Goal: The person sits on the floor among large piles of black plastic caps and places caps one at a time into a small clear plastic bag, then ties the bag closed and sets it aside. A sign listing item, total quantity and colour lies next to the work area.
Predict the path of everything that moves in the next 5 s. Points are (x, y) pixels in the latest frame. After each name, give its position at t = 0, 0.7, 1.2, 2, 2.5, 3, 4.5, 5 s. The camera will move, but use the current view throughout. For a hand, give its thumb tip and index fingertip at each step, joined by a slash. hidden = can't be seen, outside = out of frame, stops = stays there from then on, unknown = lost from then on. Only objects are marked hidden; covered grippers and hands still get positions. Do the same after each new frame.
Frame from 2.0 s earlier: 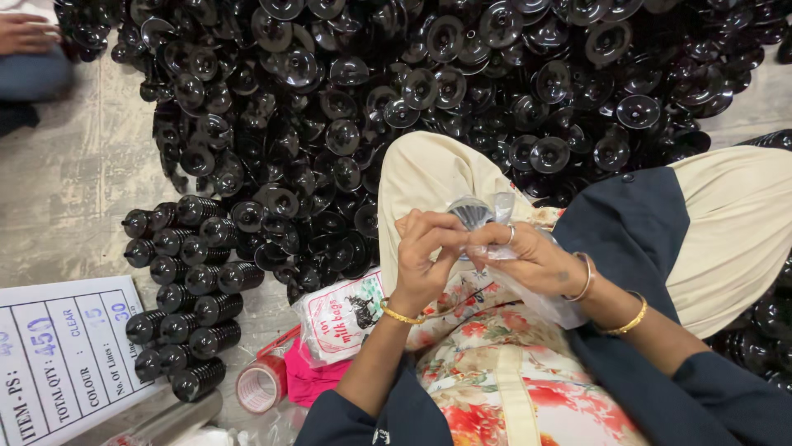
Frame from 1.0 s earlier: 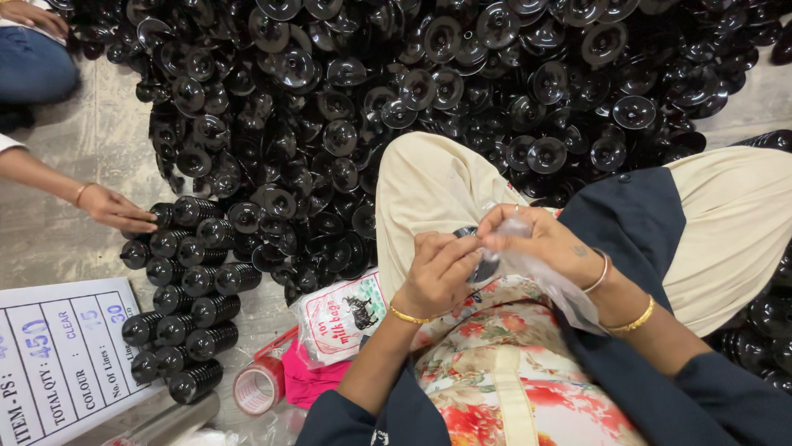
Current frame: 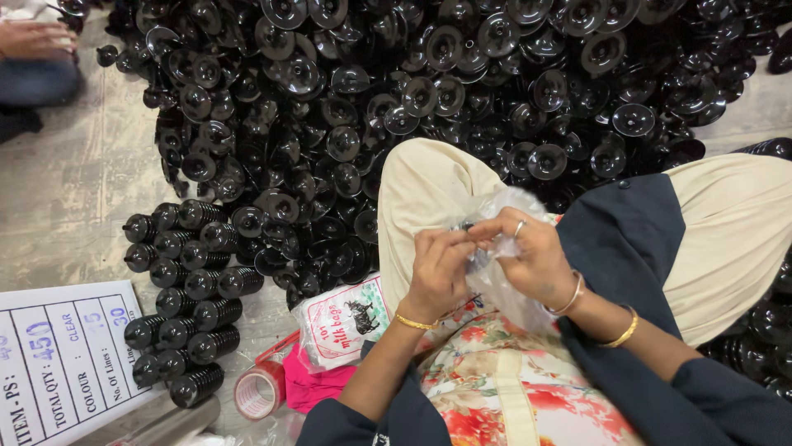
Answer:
stack of black plastic caps: (475, 245) (474, 254) (473, 238) (458, 223) (454, 251) (451, 265) (440, 242) (309, 231)
bunch of clear plastic bags: (510, 260) (520, 270) (522, 251) (497, 267) (495, 256) (497, 270) (499, 203) (513, 262)
left hand: (463, 253)/(471, 244) (462, 260)/(470, 249) (459, 267)/(469, 249) (453, 242)/(460, 234) (445, 247)/(448, 242) (438, 259)/(447, 247) (427, 254)/(432, 244) (242, 241)/(243, 243)
right hand: (502, 250)/(477, 230) (496, 249)/(485, 242) (492, 235)/(489, 229) (493, 241)/(474, 231) (487, 251)/(457, 243) (457, 253)/(455, 223) (454, 236)/(459, 220) (514, 229)/(497, 214)

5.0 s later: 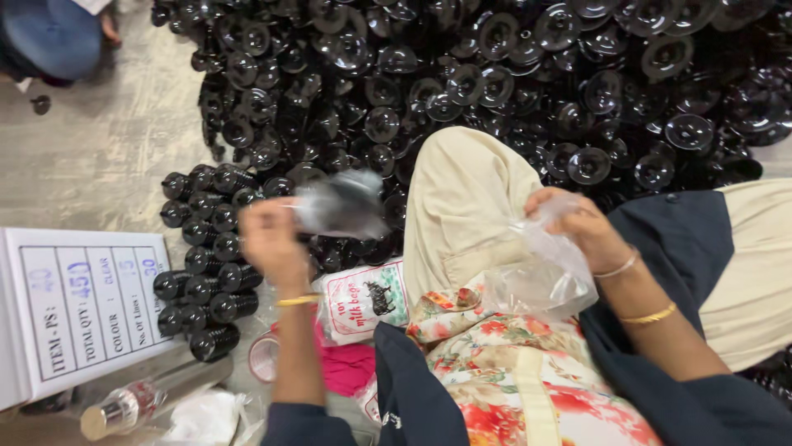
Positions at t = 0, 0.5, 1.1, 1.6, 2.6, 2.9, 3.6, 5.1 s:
stack of black plastic caps: (268, 248) (268, 248) (262, 246) (280, 253) (366, 208) (456, 198) (463, 199) (463, 199)
bunch of clear plastic bags: (544, 263) (572, 250) (587, 258) (577, 252) (565, 243) (562, 245) (525, 230) (517, 273)
right hand: (550, 229)/(534, 212) (572, 198)/(568, 192) (570, 209)/(565, 206) (567, 213)/(560, 205) (556, 200)/(554, 200) (553, 206)/(551, 203) (524, 225)/(521, 226) (533, 219)/(547, 243)

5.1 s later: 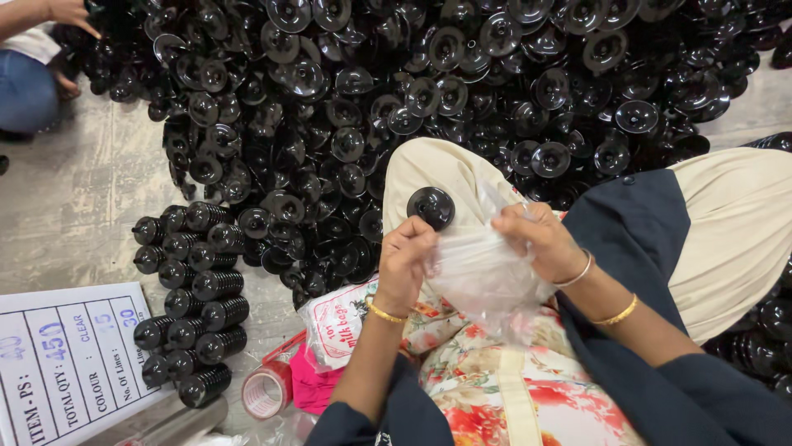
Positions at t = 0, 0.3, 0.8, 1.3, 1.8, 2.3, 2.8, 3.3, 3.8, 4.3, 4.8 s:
stack of black plastic caps: (431, 208) (431, 208) (434, 219) (440, 230) (438, 225) (444, 230) (465, 225) (465, 245) (470, 236) (469, 240) (466, 217)
bunch of clear plastic bags: (493, 273) (482, 271) (498, 214) (520, 154) (552, 169) (534, 252) (548, 279) (523, 254) (542, 199) (507, 282) (545, 184)
left hand: (431, 237)/(426, 247) (418, 250)/(410, 240) (411, 208)/(414, 203) (422, 267)/(419, 259) (411, 231)/(410, 223) (474, 289)/(485, 279) (461, 256)/(473, 243) (453, 261)/(467, 246) (467, 258)/(472, 246) (461, 257)/(469, 245) (447, 260)/(456, 238)
right hand: (501, 218)/(517, 240) (503, 243)/(518, 247) (450, 197)/(453, 201) (502, 233)/(484, 226) (502, 220)/(483, 215) (506, 196)/(499, 200) (482, 247)/(478, 246) (481, 252)/(477, 252) (496, 249)/(473, 225) (479, 250)/(471, 234) (509, 227)/(495, 220)

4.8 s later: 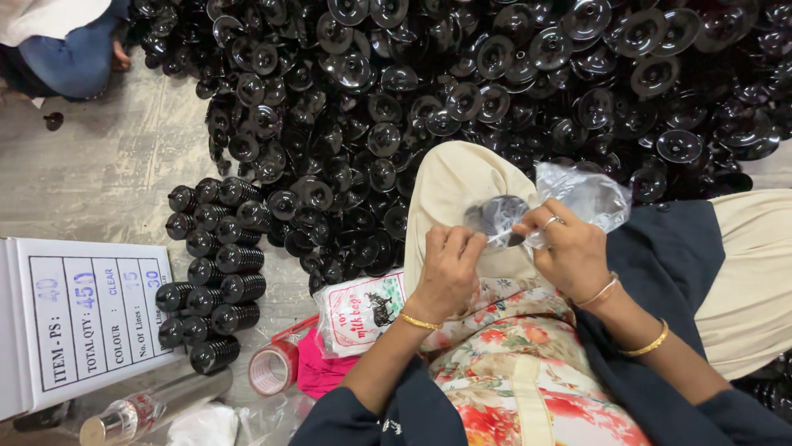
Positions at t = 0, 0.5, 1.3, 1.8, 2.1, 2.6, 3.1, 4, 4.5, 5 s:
stack of black plastic caps: (499, 221) (490, 252) (493, 286) (492, 274) (493, 272) (495, 272) (449, 249) hidden hidden hidden
stack of black plastic caps: (243, 287) (243, 287) (243, 287) (243, 287) (243, 287) (243, 287) (243, 287) (236, 292) (286, 275) (286, 271)
bunch of clear plastic bags: (582, 198) (527, 302) (539, 296) (535, 223) (533, 232) (535, 220) (529, 240) (576, 256) (550, 251) (543, 243)
left hand: (473, 261)/(485, 240) (507, 280)/(513, 265) (479, 261)/(494, 253) (483, 255)/(483, 247) (481, 254)/(479, 245) (482, 256)/(481, 249) (408, 236)/(407, 238) (228, 270)/(203, 272) (300, 274)/(262, 264) (300, 261)/(257, 261)
right hand: (538, 237)/(526, 228) (511, 251)/(509, 254) (501, 260)/(495, 237) (496, 261)/(495, 240) (496, 248)/(482, 238) (495, 260)/(493, 243) (518, 237)/(519, 210) (560, 207)/(559, 215) (529, 218)/(531, 213) (542, 223)/(540, 217)

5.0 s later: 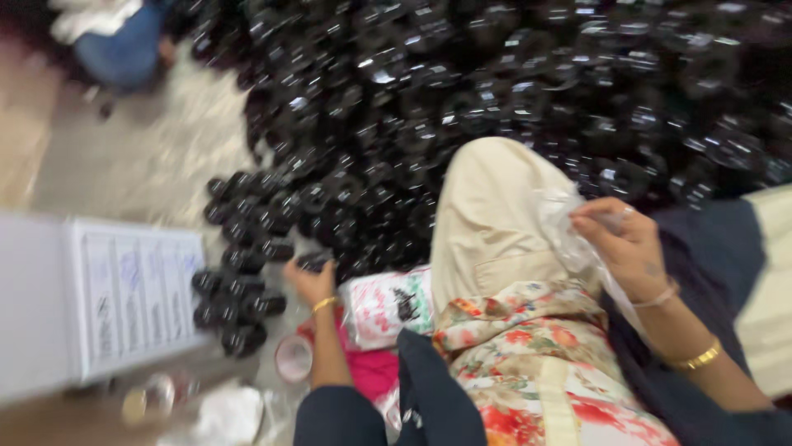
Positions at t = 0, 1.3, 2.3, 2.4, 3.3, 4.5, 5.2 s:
stack of black plastic caps: (314, 263) (499, 187) (499, 184) (499, 184) (494, 189) (513, 242) (521, 292)
bunch of clear plastic bags: (579, 245) (582, 231) (551, 270) (547, 277) (538, 187) (569, 168) (590, 203)
left hand: (328, 253)/(287, 252) (514, 211)/(488, 151) (504, 237)/(497, 225) (492, 242)/(479, 221) (473, 175)/(477, 176) (493, 244)/(491, 245) (511, 280)/(513, 270)
right hand: (578, 224)/(577, 219) (592, 205)/(583, 218) (555, 223)/(563, 241) (551, 239)/(572, 252) (508, 172)/(504, 180) (547, 228)/(537, 225) (571, 271)/(550, 263)

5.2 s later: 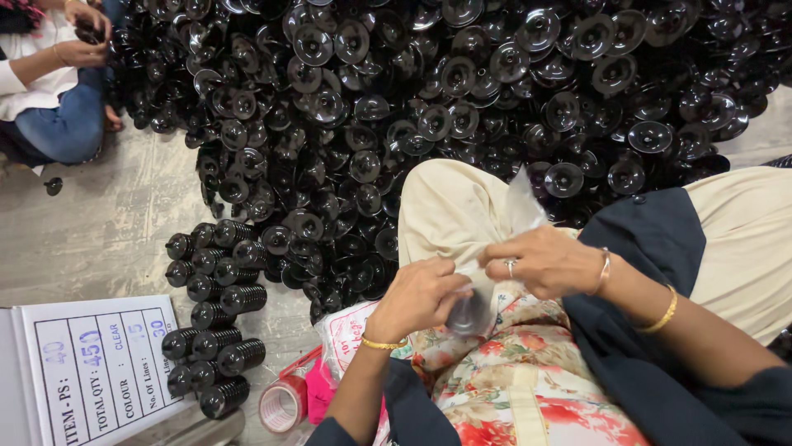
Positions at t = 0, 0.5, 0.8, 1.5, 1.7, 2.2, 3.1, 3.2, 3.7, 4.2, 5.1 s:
stack of black plastic caps: (469, 307) (466, 257) (465, 263) (488, 256) (473, 262) (488, 255) (493, 257) (489, 258) (492, 260) (489, 243) (487, 273)
bunch of clear plastic bags: (523, 211) (557, 186) (558, 190) (541, 265) (536, 282) (518, 243) (553, 211) (547, 215) (529, 228) (556, 209) (515, 282)
left hand: (465, 295)/(465, 285) (441, 271)/(444, 248) (432, 269)/(443, 252) (466, 296)/(481, 287) (501, 304)/(511, 293) (473, 260)/(485, 245) (488, 275)/(493, 264) (488, 274)/(493, 263) (480, 275)/(486, 262) (471, 281)/(480, 266) (474, 273)/(488, 259)
right hand: (520, 277)/(498, 273) (521, 258)/(502, 256) (516, 246)/(474, 228) (520, 220)/(516, 231) (509, 237)/(505, 246) (500, 262)/(496, 267) (506, 258)/(497, 243) (507, 260)/(493, 245) (508, 261)/(497, 249) (509, 241)/(512, 242) (499, 262)/(490, 241)

